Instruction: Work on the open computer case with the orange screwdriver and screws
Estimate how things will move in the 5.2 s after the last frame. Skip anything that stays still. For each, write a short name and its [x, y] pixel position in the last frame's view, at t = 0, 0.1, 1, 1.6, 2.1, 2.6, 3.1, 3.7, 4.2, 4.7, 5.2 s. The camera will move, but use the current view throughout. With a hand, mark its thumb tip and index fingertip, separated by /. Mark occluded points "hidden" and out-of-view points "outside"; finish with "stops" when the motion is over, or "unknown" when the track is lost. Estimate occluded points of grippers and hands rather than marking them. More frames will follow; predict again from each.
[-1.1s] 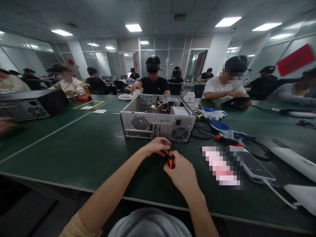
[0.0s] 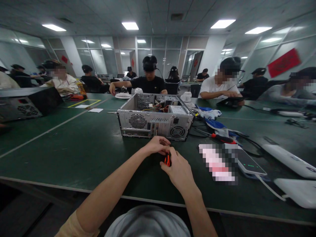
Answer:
left hand: [171, 150]/[170, 145] [172, 150]/[169, 144] [174, 148]/[168, 148] [173, 147]/[167, 143] [171, 147]/[167, 141] [171, 148]/[164, 140] [173, 151]/[165, 140] [172, 152]/[163, 139] [171, 150]/[168, 142] stops
right hand: [164, 162]/[166, 154] [164, 161]/[167, 154] [166, 161]/[174, 155] [165, 156]/[172, 154] [164, 158]/[170, 154] [164, 160]/[169, 154] [166, 160]/[171, 155] stops

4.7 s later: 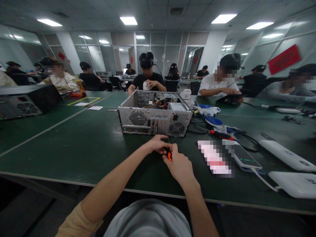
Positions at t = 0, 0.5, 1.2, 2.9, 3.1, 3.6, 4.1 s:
left hand: [172, 146]/[168, 138] [173, 147]/[168, 138] [170, 148]/[169, 139] [172, 147]/[173, 152] [172, 148]/[172, 149] [173, 144]/[170, 144] [173, 146]/[170, 143]
right hand: [166, 155]/[170, 152] [168, 155]/[170, 152] [169, 155]/[167, 153] [166, 170]/[164, 162] [168, 163]/[163, 154] [165, 160]/[165, 154] [165, 159]/[165, 154]

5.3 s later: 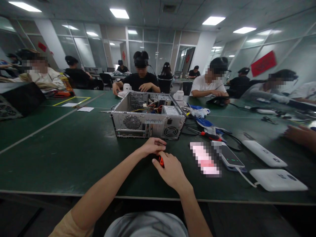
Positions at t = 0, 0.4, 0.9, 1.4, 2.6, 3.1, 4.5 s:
orange and black screwdriver: [161, 160] [167, 158] [164, 153] [166, 156] [164, 159] [164, 160] [164, 156]
left hand: [168, 149]/[166, 145] [170, 149]/[167, 146] [160, 145]/[161, 145] [167, 150]/[165, 146] [170, 150]/[166, 146] [170, 151]/[166, 147] [168, 150]/[162, 139]
right hand: [156, 159]/[157, 157] [165, 159]/[162, 157] [162, 158]/[166, 149] [164, 158]/[165, 156] [162, 158]/[165, 155] [160, 158]/[164, 155] [158, 158]/[165, 153]

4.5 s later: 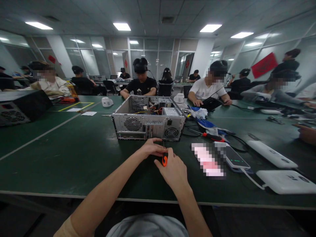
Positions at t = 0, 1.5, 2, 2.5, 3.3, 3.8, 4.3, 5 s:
left hand: [168, 151]/[162, 141] [169, 150]/[162, 141] [167, 150]/[163, 141] [169, 150]/[163, 141] [169, 150]/[162, 141] [169, 147]/[163, 145] [168, 150]/[163, 148] [167, 150]/[164, 148]
right hand: [159, 160]/[165, 154] [166, 157]/[167, 154] [166, 160]/[164, 154] [166, 161]/[163, 154] [166, 157]/[167, 153] [167, 158]/[166, 151] [165, 157]/[165, 155] [164, 158]/[165, 155]

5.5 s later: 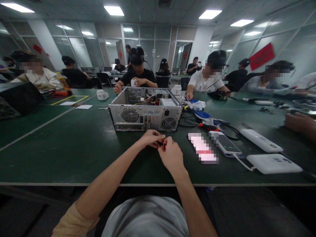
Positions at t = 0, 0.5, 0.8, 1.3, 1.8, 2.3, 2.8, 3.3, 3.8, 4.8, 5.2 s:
left hand: [167, 137]/[162, 137] [168, 139]/[161, 138] [166, 138]/[159, 137] [166, 139]/[159, 137] [166, 140]/[160, 137] [167, 141]/[163, 141] [165, 142]/[163, 138] [163, 141]/[163, 137] [164, 141]/[164, 139] [162, 139]/[157, 143] [161, 140]/[157, 144]

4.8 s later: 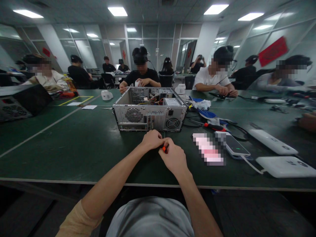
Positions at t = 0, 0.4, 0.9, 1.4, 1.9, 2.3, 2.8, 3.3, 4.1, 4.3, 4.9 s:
left hand: [166, 139]/[161, 143] [165, 140]/[161, 144] [165, 140]/[161, 143] [167, 136]/[160, 144] [163, 134]/[159, 141] [161, 134]/[159, 140] [162, 134]/[159, 138] [162, 131]/[161, 139] [172, 139]/[166, 136] [170, 141]/[167, 136] [170, 139]/[167, 137]

